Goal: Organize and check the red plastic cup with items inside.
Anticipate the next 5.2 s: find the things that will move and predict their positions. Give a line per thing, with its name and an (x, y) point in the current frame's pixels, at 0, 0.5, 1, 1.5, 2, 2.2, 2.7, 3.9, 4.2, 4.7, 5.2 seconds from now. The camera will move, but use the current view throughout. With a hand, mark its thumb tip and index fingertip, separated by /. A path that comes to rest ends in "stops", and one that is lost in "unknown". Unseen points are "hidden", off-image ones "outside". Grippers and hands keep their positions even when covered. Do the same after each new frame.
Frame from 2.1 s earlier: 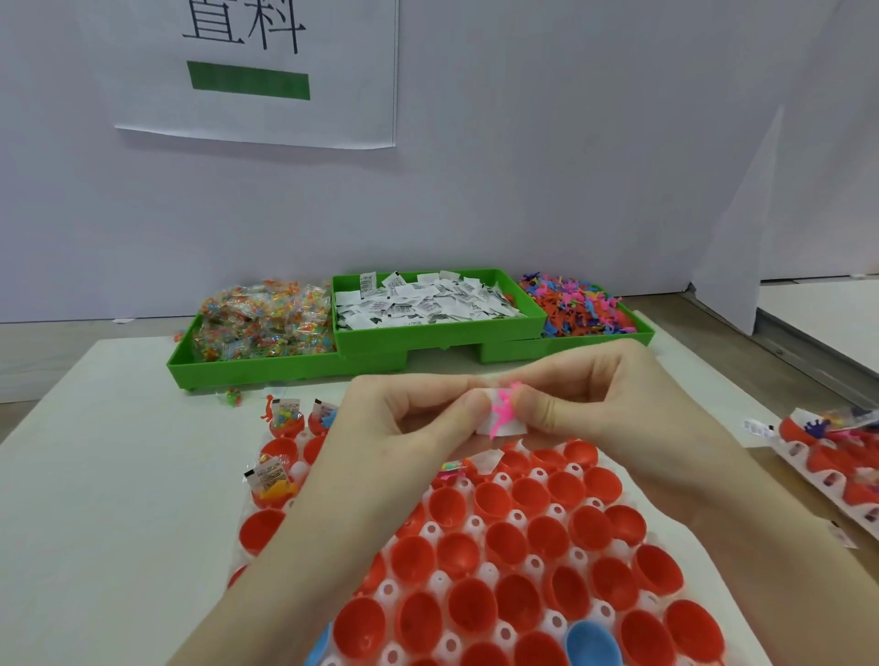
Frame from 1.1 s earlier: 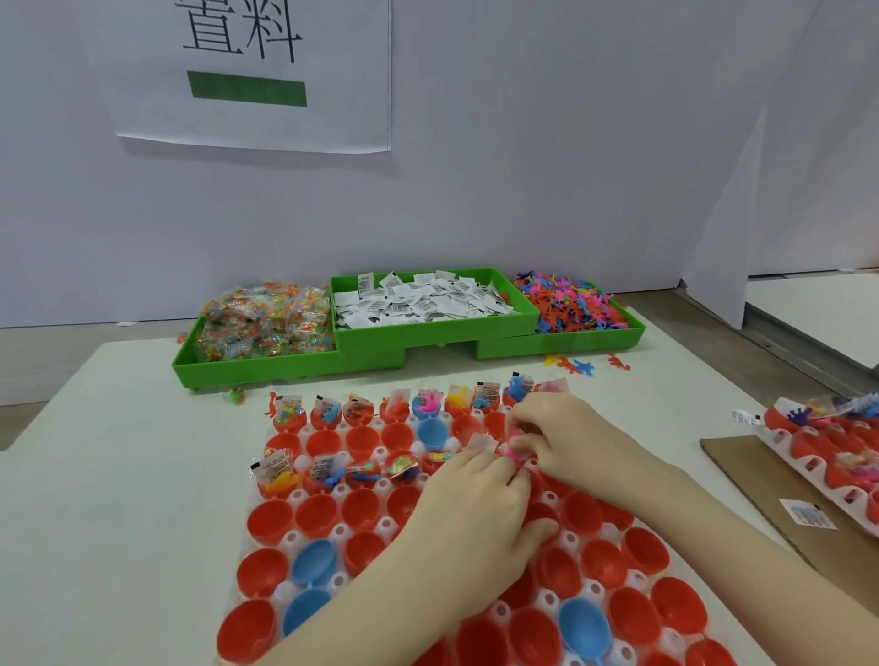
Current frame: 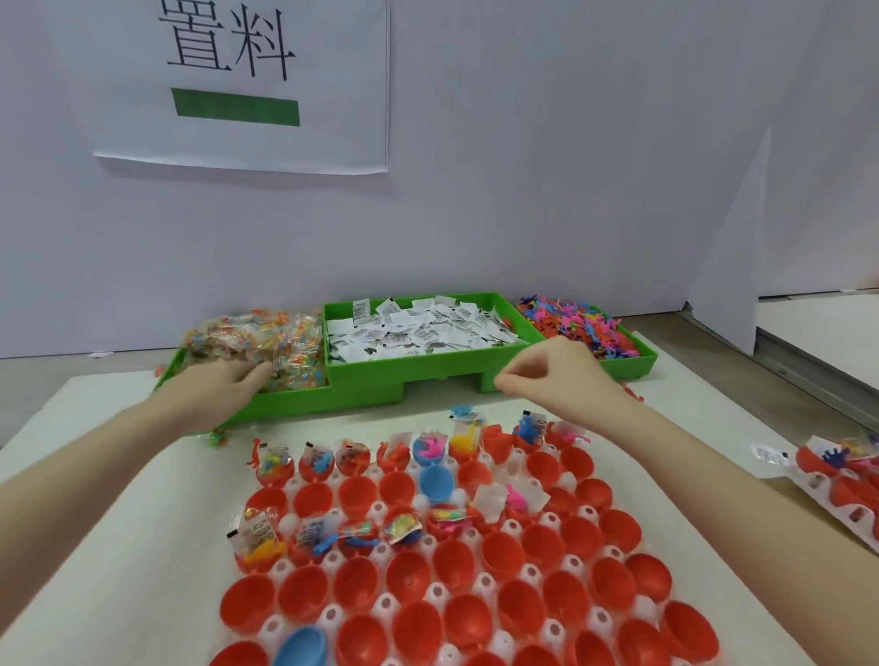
candy packet, slip and blue toy bundle: (464, 413) (464, 413) (472, 400) (530, 317) (657, 313) (664, 322) (697, 323) (642, 314) (607, 350) hidden hidden
red hinged plastic egg cup: (497, 444) (497, 444) (497, 444) (497, 444) (497, 444) (497, 441) (496, 410) (721, 445) (732, 502) (729, 547) (573, 415)
left hand: (273, 359)/(261, 361) (264, 377)/(276, 344) (264, 356)/(252, 354) (487, 394)/(460, 413) (510, 421)/(474, 430) (504, 424)/(480, 436) (491, 405)/(485, 415) (610, 358)/(652, 423) (634, 402)/(594, 452) (623, 376)/(688, 430) (521, 329)/(551, 377)
right hand: (492, 377)/(487, 383) (456, 418)/(441, 401) (464, 402)/(454, 402) (517, 330)/(511, 303) (671, 321)/(653, 286) (674, 333)/(656, 305) (708, 332)/(694, 300) (697, 351)/(663, 264) (613, 379)/(600, 331) (595, 409)/(573, 402) (534, 465)/(506, 342)

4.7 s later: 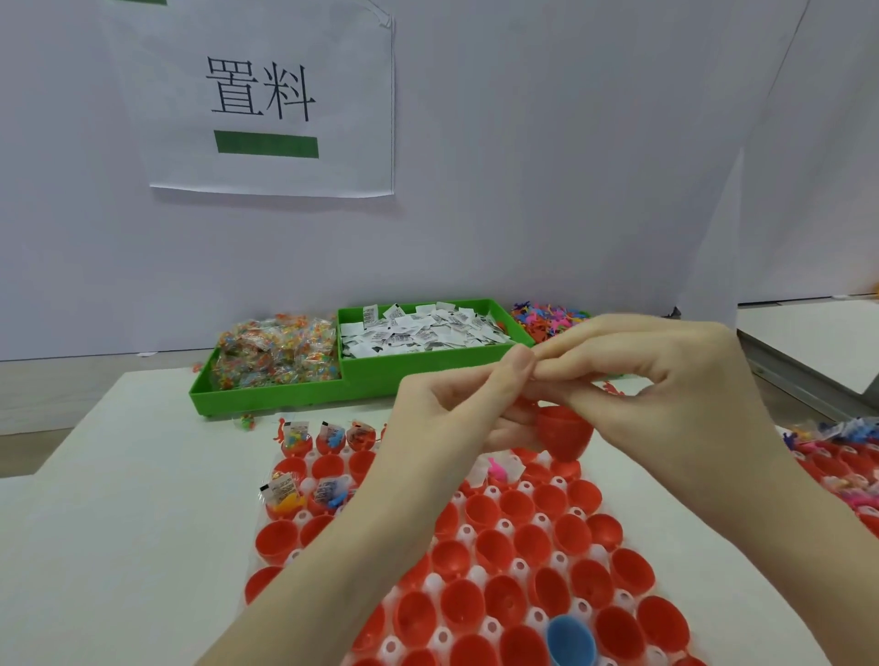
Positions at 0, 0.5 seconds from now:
red hinged plastic egg cup: (559, 426) (512, 378)
left hand: (537, 347)/(583, 384) (490, 323)/(514, 361)
right hand: (530, 375)/(516, 371) (497, 426)/(477, 333)

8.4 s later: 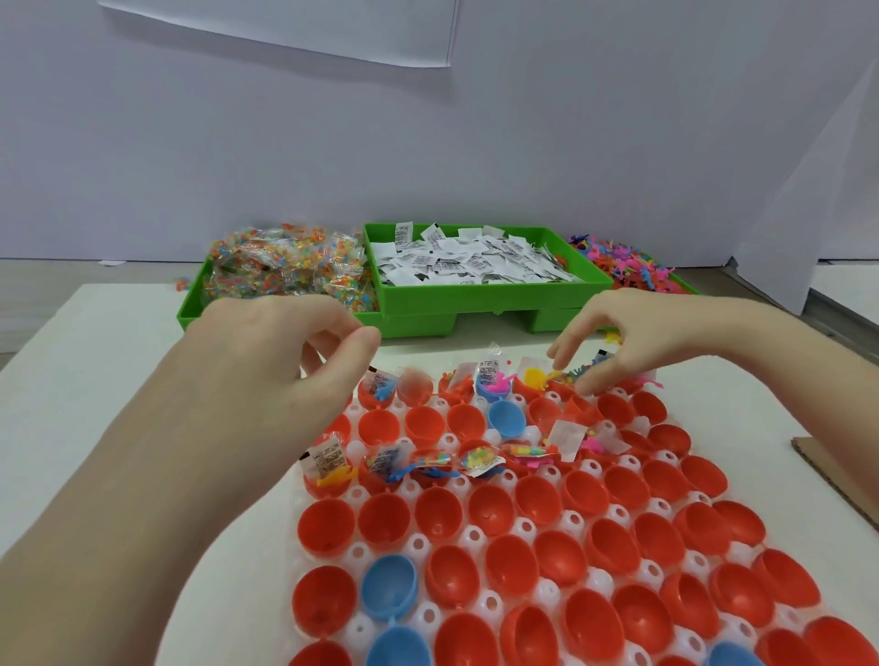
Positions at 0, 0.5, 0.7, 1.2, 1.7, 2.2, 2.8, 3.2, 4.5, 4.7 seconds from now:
clear candy packet: hidden hidden hidden hidden hidden (262, 280) (236, 266) (267, 293) (354, 366) (375, 378)
white printed paper slip: hidden hidden hidden hidden hidden hidden hidden hidden (501, 264) (517, 229)
small red plastic toy: hidden hidden hidden hidden hidden (620, 275) (636, 238) hidden hidden hidden
right hand: (560, 392)/(544, 376) (563, 405)/(545, 365) (574, 402)/(540, 346) (607, 290)/(621, 290) (602, 293)/(618, 294) (622, 266)/(639, 270) (638, 232)/(647, 225) (470, 249)/(493, 271) (500, 255)/(502, 265) (522, 225)/(518, 241)

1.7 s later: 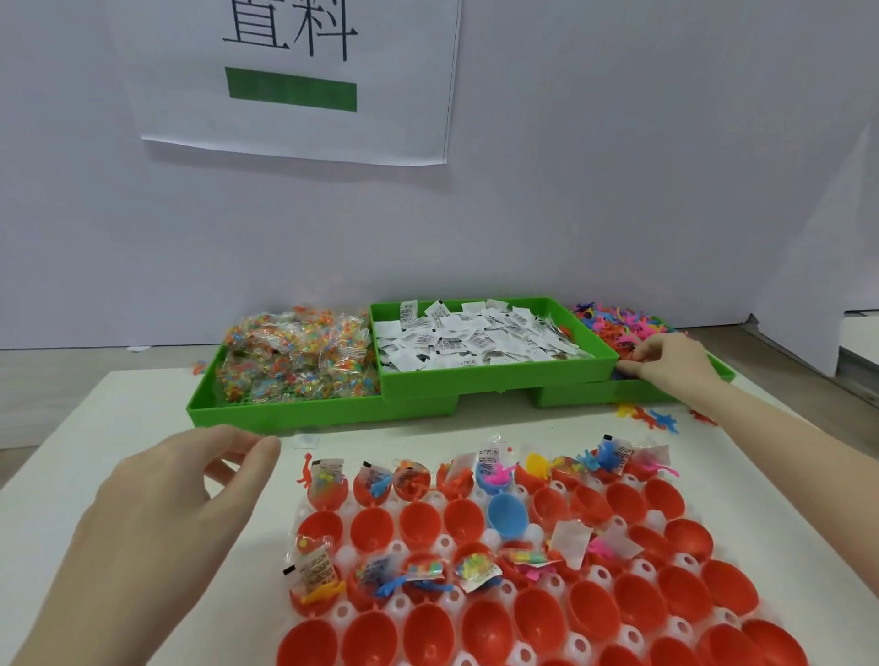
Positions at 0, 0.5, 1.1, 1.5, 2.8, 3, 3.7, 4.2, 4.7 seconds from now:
clear candy packet: hidden (271, 364) (244, 355) (261, 399) (337, 481) (358, 491) (567, 599) (551, 581) (608, 634)
white printed paper slip: hidden hidden hidden hidden (503, 339) (516, 307) (598, 650) (573, 589) (627, 648)
small red plastic toy: hidden (629, 343) (640, 308) hidden hidden hidden hidden (776, 659) hidden
left hand: (275, 436)/(274, 461) (309, 369)/(287, 370) (227, 317)/(237, 339) (243, 362)/(257, 372) (332, 466)/(353, 449) (349, 477)/(343, 475) (630, 625)/(592, 556) (567, 575)/(547, 588) (629, 629)/(690, 612)
right hand: (612, 361)/(628, 362) (629, 335)/(648, 338) (641, 302)/(650, 294) (471, 327)/(496, 346) (501, 331)/(505, 339) (519, 304)/(518, 318) (604, 621)/(584, 618) (718, 656)/(678, 478) outside/(643, 664)

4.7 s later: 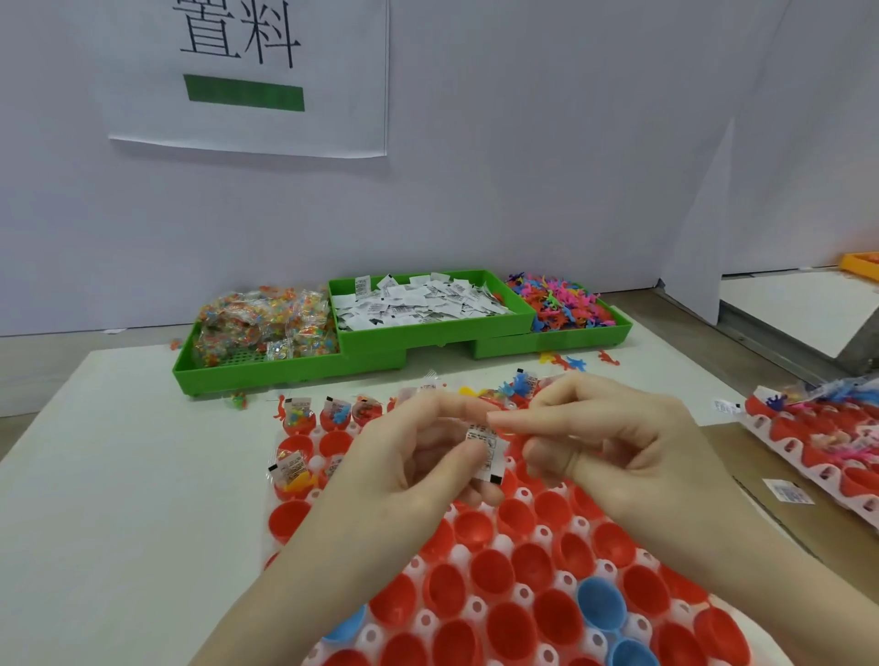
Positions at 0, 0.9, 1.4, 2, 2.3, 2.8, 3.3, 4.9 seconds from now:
clear candy packet: (478, 450) (525, 497) (598, 415) (553, 428) (554, 435) stops
white printed paper slip: (486, 453) (527, 492) (598, 414) (553, 426) stops
left hand: (487, 443)/(512, 420) (548, 499)/(493, 461) (598, 514)/(587, 484) (626, 528)/(574, 440) (625, 528)/(573, 442) (321, 296)/(322, 333) (275, 342)/(269, 353) (270, 332)/(291, 328)
right hand: (510, 456)/(468, 426) (523, 519)/(473, 433) (600, 409)/(606, 416) (544, 428)/(545, 431) (542, 432)/(533, 418) (553, 383)/(561, 371) (536, 323)/(538, 296) (440, 314)/(445, 302)

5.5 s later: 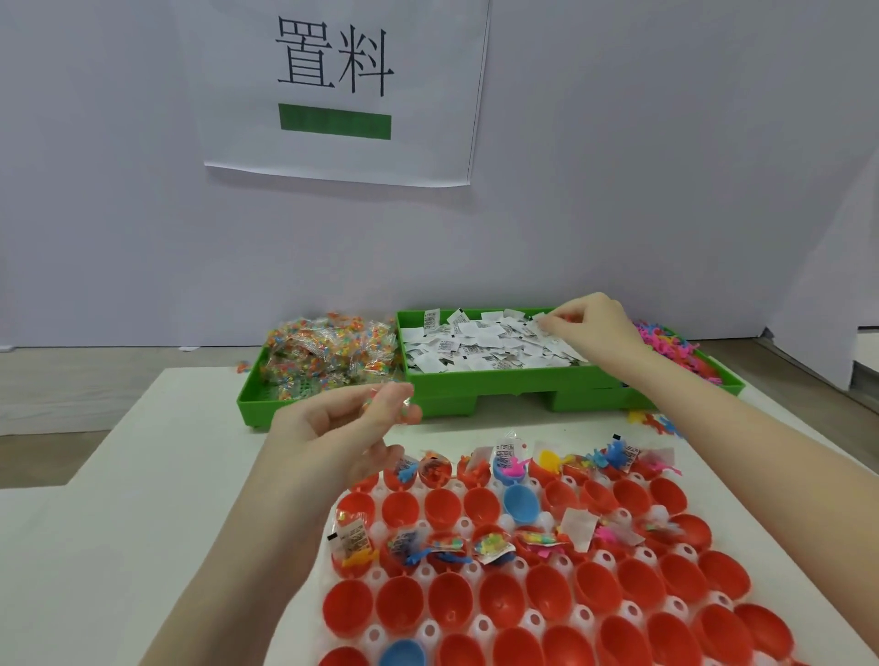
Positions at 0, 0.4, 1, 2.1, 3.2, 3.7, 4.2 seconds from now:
clear candy packet: (401, 402) (531, 442) (560, 438) (651, 379) (676, 518) (671, 515) (672, 523)
white printed paper slip: (541, 321) (553, 354) (600, 477) (721, 387) hidden hidden hidden
small orange-red plastic toy: hidden hidden (730, 467) (698, 411) hidden hidden hidden
left hand: (406, 386)/(423, 384) (527, 441)/(577, 453) (591, 439)/(643, 479) (720, 363)/(752, 351) (806, 649)/(726, 559) (803, 663)/(724, 547) (807, 663)/(715, 548)
right hand: (536, 315)/(537, 330) (561, 424)/(546, 427) (659, 496)/(647, 412) (711, 419)/(672, 367) (679, 514)/(680, 518) (679, 522)/(672, 503) (671, 523)/(666, 518)

